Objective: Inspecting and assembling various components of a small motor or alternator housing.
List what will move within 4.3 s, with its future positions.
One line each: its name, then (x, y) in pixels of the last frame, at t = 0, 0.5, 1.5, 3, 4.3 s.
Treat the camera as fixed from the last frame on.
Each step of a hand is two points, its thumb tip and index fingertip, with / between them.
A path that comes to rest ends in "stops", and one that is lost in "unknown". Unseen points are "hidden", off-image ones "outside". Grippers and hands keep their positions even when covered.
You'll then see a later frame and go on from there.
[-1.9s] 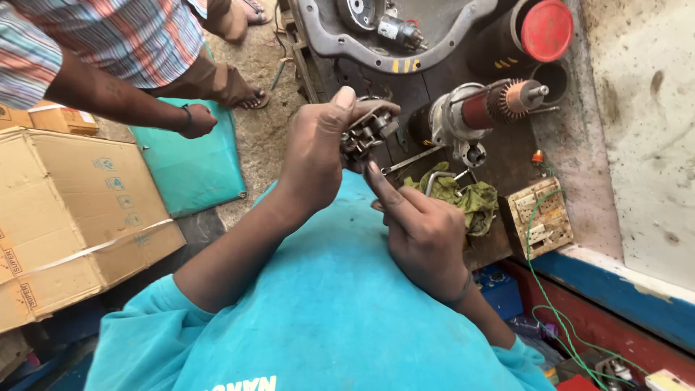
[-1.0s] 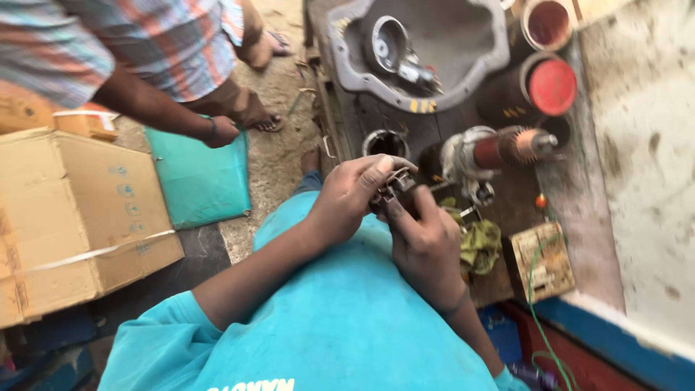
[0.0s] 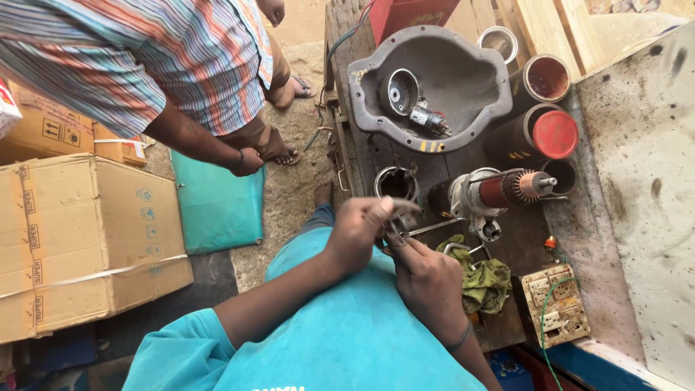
round metal brush holder plate: (391, 225) (391, 218) (364, 169) (414, 199) (396, 214)
small folded sandpaper strip: hidden hidden (415, 225) (402, 215) (380, 227)
left hand: (388, 201)/(414, 210) (385, 194)/(411, 210) (334, 137)/(387, 136) (386, 200)/(437, 166) (379, 197)/(414, 197)
right hand: (397, 252)/(384, 242) (393, 252)/(383, 234) (424, 248)/(424, 218) (407, 240)/(408, 214) (383, 250)/(378, 223)

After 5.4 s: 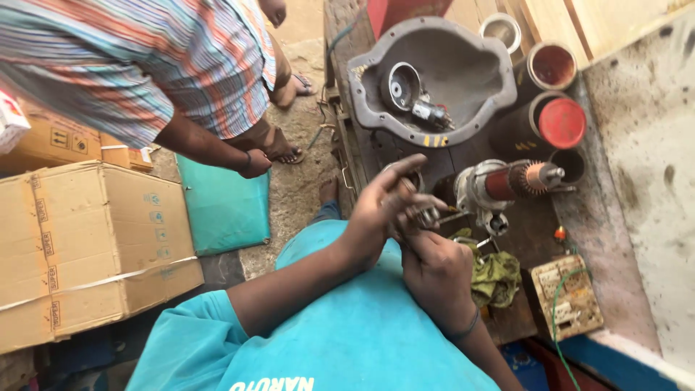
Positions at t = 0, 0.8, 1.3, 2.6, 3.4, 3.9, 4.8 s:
round metal brush holder plate: (415, 215) (415, 194) (413, 187) (420, 223) (417, 207) (427, 218) (428, 231)
small folded sandpaper strip: hidden hidden hidden hidden (427, 245) (414, 236) hidden
left hand: (407, 198)/(425, 161) (413, 187)/(422, 168) (401, 169)/(413, 156) (392, 202)/(416, 179) (373, 169)/(427, 158) (387, 193)/(446, 186) (405, 207)/(418, 186)
right hand: (404, 239)/(395, 217) (412, 237)/(403, 207) (408, 224)/(394, 192) (413, 247)/(405, 218) (437, 264)/(440, 240) (424, 254)/(416, 226) (416, 255)/(408, 227)

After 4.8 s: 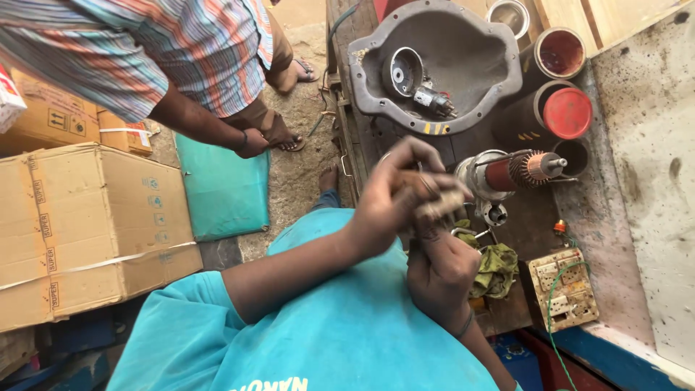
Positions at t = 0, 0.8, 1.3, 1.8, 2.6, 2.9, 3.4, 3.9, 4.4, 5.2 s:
round metal brush holder plate: (437, 205) (403, 63) (406, 86) (405, 92) stops
small folded sandpaper strip: hidden (447, 185) (413, 199) (411, 193) (419, 181) (394, 175) (391, 172) (393, 173) (391, 174) (403, 187)
left hand: (415, 177)/(429, 156) (435, 61)/(404, 42) (423, 82)/(416, 69) (392, 172)/(405, 163) (385, 176)/(389, 175) (380, 179)/(386, 178) (383, 196)/(386, 194) (383, 189)/(386, 196) (380, 191)/(383, 195) (381, 183)/(386, 187)
right hand: (421, 230)/(416, 200) (449, 198)/(450, 176) (415, 202)/(410, 199) (417, 202)/(412, 190) (422, 192)/(422, 176) (396, 193)/(394, 171) (393, 193)/(392, 167) (391, 195)/(395, 169) (392, 197)/(391, 168) (407, 195)/(408, 186)

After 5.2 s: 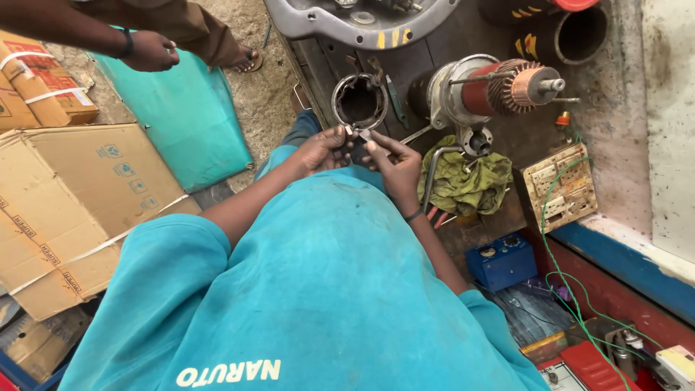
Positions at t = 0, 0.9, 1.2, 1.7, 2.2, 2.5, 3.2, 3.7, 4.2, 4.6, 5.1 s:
small folded sandpaper strip: (366, 136) (382, 152) (372, 136) (360, 136) (363, 132) (362, 130) (366, 132) (366, 132) (370, 132) (368, 124) (365, 123)
left hand: (344, 129)/(351, 132) (348, 134)/(355, 138) (346, 132)/(355, 133) (347, 124)/(356, 126) (357, 125)/(361, 129) (357, 123)/(361, 129) (363, 123)/(365, 127) stops
right hand: (372, 146)/(373, 132) (370, 156)/(382, 150) (367, 141)/(375, 143) (360, 142)/(359, 133) (363, 134)/(360, 133) (367, 129)/(363, 135) (371, 133)/(368, 138) (372, 131)/(368, 136) (373, 131)/(371, 139) (370, 126)/(373, 129) (365, 127)/(368, 126)

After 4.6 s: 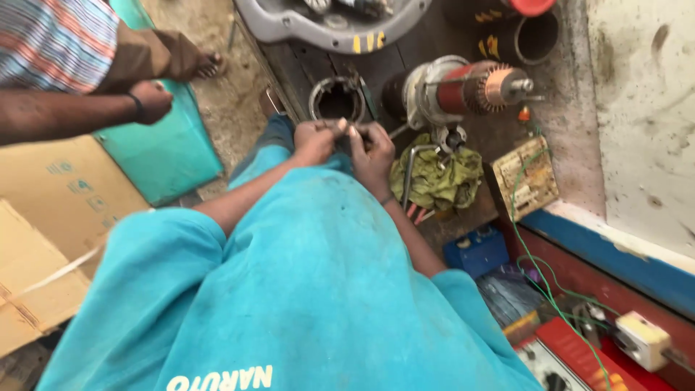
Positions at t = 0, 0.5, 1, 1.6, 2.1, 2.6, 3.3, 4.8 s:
small folded sandpaper strip: (350, 127) (347, 126) (346, 128) (349, 133) hidden hidden (372, 117) (347, 85)
left hand: (344, 126)/(346, 129) (343, 124)/(347, 128) (341, 124)/(345, 126) (335, 131)/(343, 131) (334, 121)/(339, 123) (336, 73)/(329, 63) (348, 104)/(351, 92) (345, 101)/(350, 89)
right hand: (352, 129)/(355, 132) (348, 131)/(351, 129) (345, 133)/(348, 129) (353, 132)/(352, 137) (355, 157)/(356, 160) (388, 158)/(386, 159) (370, 123)/(368, 115) (346, 102)/(346, 81)

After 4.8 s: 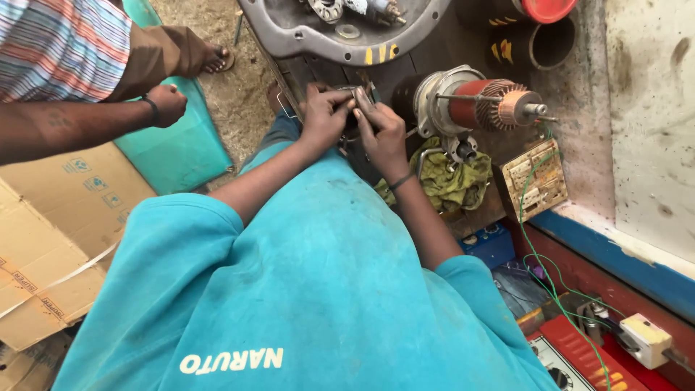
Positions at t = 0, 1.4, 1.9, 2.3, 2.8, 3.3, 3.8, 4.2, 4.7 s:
small folded sandpaper strip: (357, 97) (355, 108) (351, 98) (353, 106) (380, 141) hidden hidden hidden hidden
left hand: (356, 109)/(361, 97) (348, 108)/(351, 98) (347, 115)/(351, 106) (348, 114)/(351, 105) (347, 108)/(352, 98) (344, 104)/(347, 95) (271, 67)/(295, 76) (342, 102)/(328, 85) (271, 122)/(268, 132)
right hand: (356, 113)/(356, 93) (374, 139)/(353, 110) (368, 125)/(349, 98) (374, 134)/(349, 102) (392, 157)/(375, 142) (381, 160)/(367, 151) (388, 195)/(384, 190) (392, 195)/(386, 184) (389, 223)/(386, 214)

